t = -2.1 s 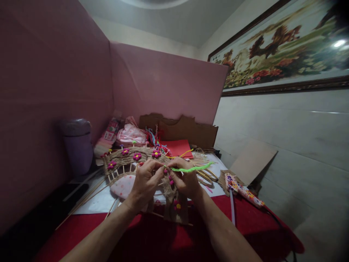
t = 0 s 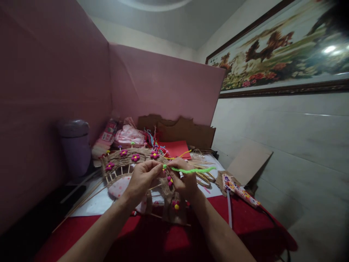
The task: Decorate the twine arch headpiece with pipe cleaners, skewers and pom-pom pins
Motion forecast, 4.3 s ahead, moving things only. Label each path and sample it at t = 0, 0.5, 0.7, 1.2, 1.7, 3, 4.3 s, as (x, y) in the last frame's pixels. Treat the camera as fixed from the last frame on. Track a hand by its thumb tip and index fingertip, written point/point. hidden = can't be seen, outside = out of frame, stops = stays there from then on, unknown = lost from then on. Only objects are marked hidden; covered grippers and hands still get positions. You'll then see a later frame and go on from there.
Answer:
green pipe cleaner: (190, 171) (188, 174) (185, 181) (187, 163) (168, 147) (179, 135) (174, 138)
gold-handled scissors: (201, 176) (201, 176) (201, 176) (201, 176) (201, 176) (202, 157) (195, 147)
left hand: (166, 166)/(164, 171) (165, 166)/(163, 171) (164, 166)/(162, 173) (165, 166)/(163, 170) (156, 157)/(152, 158) (168, 146)/(165, 147) (175, 141)/(174, 142)
right hand: (170, 170)/(166, 170) (167, 174)/(163, 172) (166, 173)/(162, 173) (166, 167)/(164, 168) (202, 163)/(199, 164) (196, 187)/(197, 167) (182, 157)/(185, 157)

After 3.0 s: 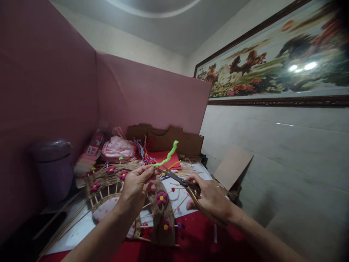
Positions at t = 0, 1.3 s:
gold-handled scissors: (189, 188) (182, 173)
left hand: (158, 169)/(155, 168) (166, 159)/(164, 160)
right hand: (185, 209)/(186, 186) (172, 175)/(175, 173)

